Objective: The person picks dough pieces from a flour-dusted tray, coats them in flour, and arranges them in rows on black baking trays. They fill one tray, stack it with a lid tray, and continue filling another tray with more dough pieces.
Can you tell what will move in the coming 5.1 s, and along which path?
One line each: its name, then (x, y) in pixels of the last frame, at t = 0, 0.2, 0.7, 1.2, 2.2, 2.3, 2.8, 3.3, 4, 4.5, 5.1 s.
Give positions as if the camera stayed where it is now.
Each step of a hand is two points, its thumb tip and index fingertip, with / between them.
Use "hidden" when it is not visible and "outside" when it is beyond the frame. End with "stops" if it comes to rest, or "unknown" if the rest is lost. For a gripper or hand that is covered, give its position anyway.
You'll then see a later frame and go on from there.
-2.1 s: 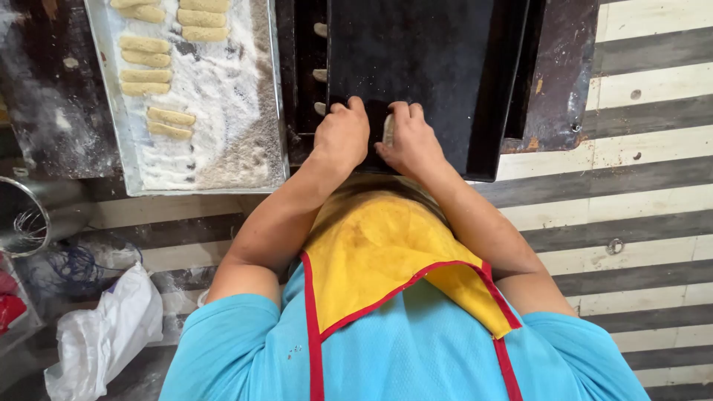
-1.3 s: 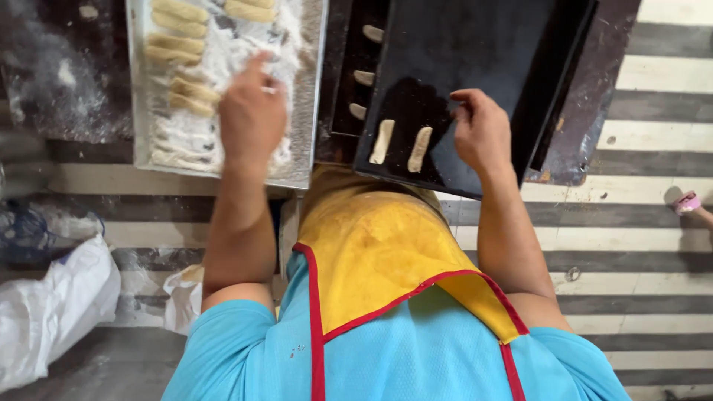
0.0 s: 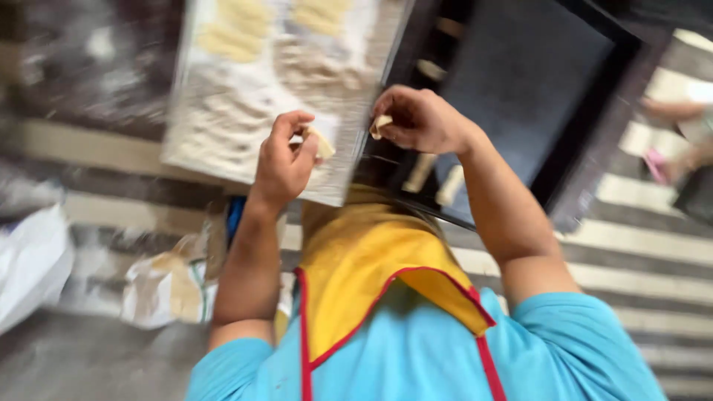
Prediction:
dough strip: (320, 143) (444, 169) (512, 196) (512, 193) (512, 187) (517, 184) (489, 185) stops
dough strip: (381, 125) (502, 150) (560, 191) (536, 178) (545, 181) (547, 180) (518, 175) (509, 195) stops
dough strip: hidden hidden hidden hidden (307, 53) (307, 53) (307, 53) (307, 53) (298, 68) (271, 99) (362, 137)
dough strip: hidden hidden hidden hidden (309, 36) (309, 36) (309, 36) (309, 36) (309, 36) (291, 50) (387, 59)
left hand: (313, 137)/(309, 116) (443, 163)/(452, 146) (522, 185)/(522, 161) (516, 190)/(527, 139) (526, 170)/(513, 154) (529, 167)/(521, 151) (502, 129)/(491, 115) (401, 112)/(393, 102) (290, 59)/(269, 48) (263, 90)/(251, 83) (368, 128)/(374, 113)
right hand: (382, 133)/(377, 118) (503, 158)/(501, 145) (570, 201)/(577, 184) (521, 193)/(547, 166) (536, 192)/(554, 168) (539, 188)/(556, 165) (509, 178)/(531, 158) (546, 164)/(558, 154) (387, 111)/(389, 96) (287, 48)/(295, 45) (392, 61)/(389, 30)

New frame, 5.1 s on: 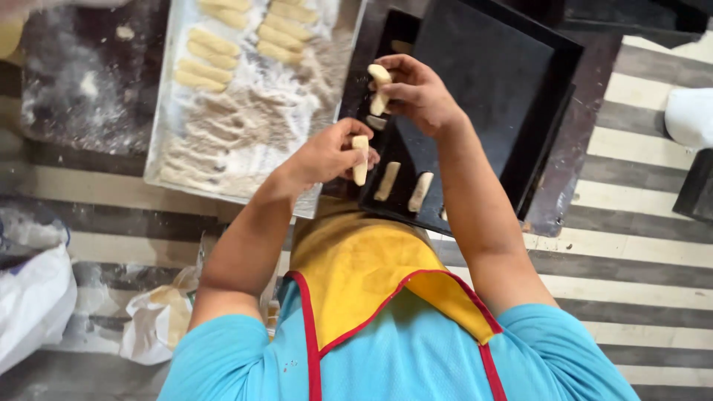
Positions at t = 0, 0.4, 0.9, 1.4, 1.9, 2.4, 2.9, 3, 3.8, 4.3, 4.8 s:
dough strip: (360, 159) (427, 132) stops
dough strip: (380, 89) (465, 112) (461, 119) (458, 126) (455, 141) stops
dough strip: hidden (299, 89) (299, 89) (299, 89) (299, 89) (288, 109) (268, 137) (276, 146) (494, 154) (478, 163) (481, 158)
dough strip: hidden (295, 79) (295, 79) (295, 79) (295, 79) (295, 79) (284, 109) (282, 108) (532, 147) (516, 144) (503, 142)
left hand: (365, 151)/(370, 137) (430, 132)/(445, 114) (442, 129)/(446, 105) (446, 123)/(443, 100) (294, 94)/(285, 81) (284, 103)/(261, 99) (244, 132)/(239, 124) (254, 141)/(249, 132) (509, 172)/(517, 148) (496, 168)/(494, 131) (496, 167)/(496, 128)
right hand: (384, 90)/(380, 64) (475, 130)/(479, 99) (459, 119)/(468, 94) (463, 120)/(471, 102) (455, 119)/(465, 105) (301, 98)/(293, 86) (288, 110)/(297, 108) (292, 111)/(295, 104) (550, 171)/(557, 141) (512, 145)/(538, 121) (506, 158)/(528, 133)

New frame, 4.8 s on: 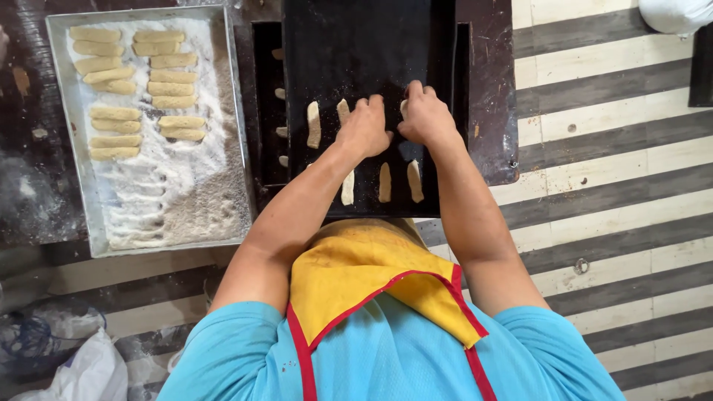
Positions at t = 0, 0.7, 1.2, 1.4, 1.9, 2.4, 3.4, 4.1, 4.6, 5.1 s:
dough strip: (414, 180) (414, 180) (414, 180) (414, 180) (414, 180) (414, 180) (424, 186) (430, 177) stops
dough strip: (343, 113) (343, 113) (359, 118) (366, 121) (362, 121) stops
dough strip: (391, 131) (396, 122) (396, 122) (396, 122) (404, 123) (401, 124) stops
dough strip: (404, 108) (415, 105) (426, 113) (426, 113) (426, 113) (436, 142) (448, 127) stops
left hand: (390, 137)/(376, 99) (362, 107)/(349, 94) (374, 130)/(352, 92) (374, 117)/(356, 90) (422, 107)/(415, 93) (446, 126)/(433, 97) (451, 171)/(438, 159) (420, 106)/(403, 88) (447, 110)/(437, 95) (454, 90)/(442, 82)
right hand: (403, 124)/(413, 91) (412, 109)/(418, 93) (499, 94)/(506, 85) (516, 123)/(521, 119) (514, 137)/(516, 138) stops

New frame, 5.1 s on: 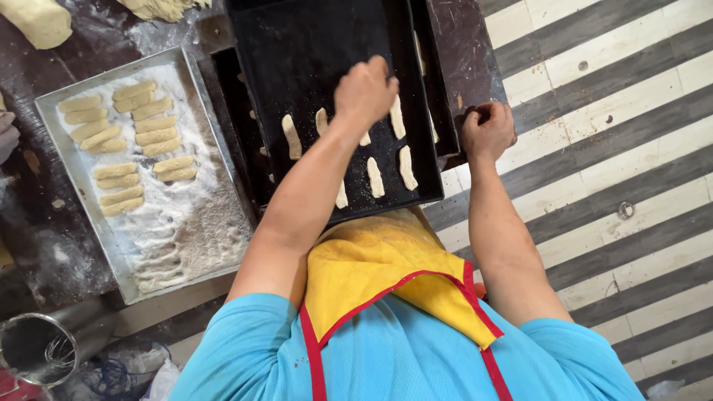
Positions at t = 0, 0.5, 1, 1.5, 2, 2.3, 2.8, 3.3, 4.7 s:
dough strip: (397, 116) (371, 117) stops
dough strip: (177, 175) (177, 175) (177, 175) (177, 175) (176, 199) (144, 219) (183, 170) (226, 79) (246, 80)
dough strip: (174, 164) (174, 164) (174, 164) (174, 164) (164, 187) (189, 165) (244, 116) (273, 68) (273, 68)
left hand: (394, 79)/(381, 74) (320, 117)/(319, 110) (252, 149)/(250, 144) (200, 229)/(200, 221) (129, 212)/(133, 213) (120, 226)/(111, 225) (156, 180)/(158, 159) (207, 84)/(213, 69) (176, 71)/(154, 49)
right hand: (478, 109)/(481, 111) (475, 109)/(478, 109) (479, 97)/(480, 91) (209, 120)/(196, 109) (122, 210)/(112, 198) (144, 213)/(137, 206) (203, 130)/(191, 109) (274, 66)/(270, 57) (263, 42)/(271, 23)

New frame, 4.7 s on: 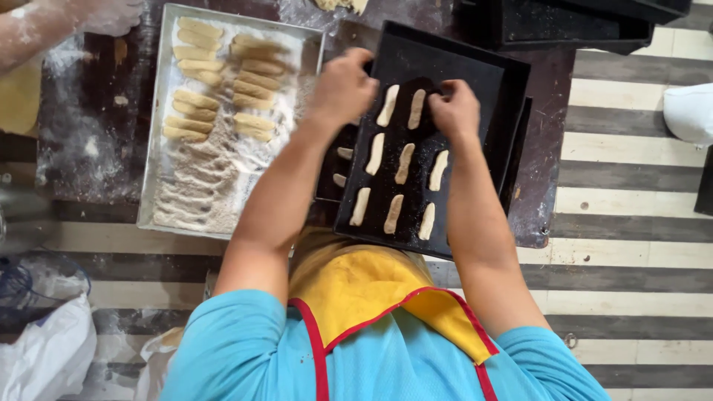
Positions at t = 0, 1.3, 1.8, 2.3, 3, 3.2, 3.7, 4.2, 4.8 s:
dough strip: (253, 133) (242, 156) (397, 136) (467, 132) (457, 128) stops
dough strip: (255, 121) hidden (447, 95) (507, 146) (507, 146) (507, 143) (506, 136) (501, 144) (482, 142)
dough strip: hidden (192, 157) (192, 157) (192, 157) (192, 157) (192, 157) (192, 157) (192, 157) (195, 173)
left hand: (372, 80)/(366, 54) (242, 155)/(229, 148) (398, 135)/(403, 110) (472, 124)/(464, 103) (500, 129)/(493, 103) (495, 153)/(489, 120) (492, 152)/(504, 118) (478, 150)/(503, 128) (188, 162)/(172, 151)
right hand: (434, 94)/(445, 84) (249, 145)/(245, 132) (443, 101)/(452, 65) (563, 189)/(575, 181) (548, 211)/(563, 215) (550, 211)/(565, 216) (551, 213)/(565, 217) (549, 211)/(561, 218) (404, 151)/(398, 143)

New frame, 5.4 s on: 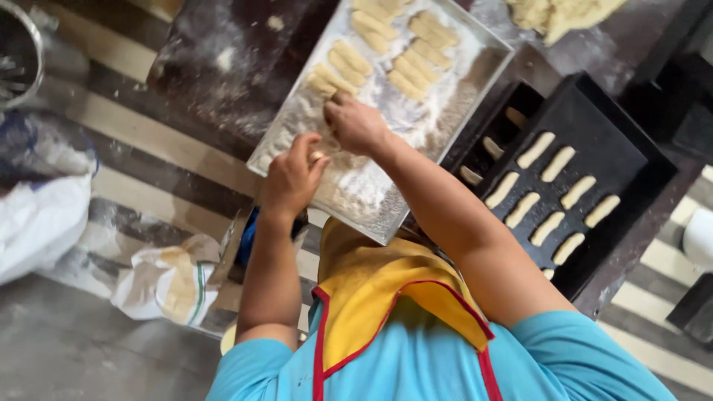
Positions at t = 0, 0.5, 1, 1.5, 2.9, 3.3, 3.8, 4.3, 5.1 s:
dough strip: (317, 155) (482, 150) (573, 107) (578, 104) hidden hidden hidden outside outside
dough strip: (333, 101) (540, 147) (656, 140) hidden hidden hidden hidden outside outside
left hand: (329, 158)/(317, 139) (485, 161)/(495, 143) (559, 94)/(575, 95) (563, 106)/(583, 100) (513, 388)/outside outside outside outside (380, 322)/(328, 333)
right hand: (330, 125)/(331, 113) (529, 147)/(526, 132) (636, 160)/(636, 151) (591, 138)/(600, 114) outside (316, 247)/(306, 237) (363, 297)/(339, 280) outside/(495, 395) (593, 274)/(588, 255)

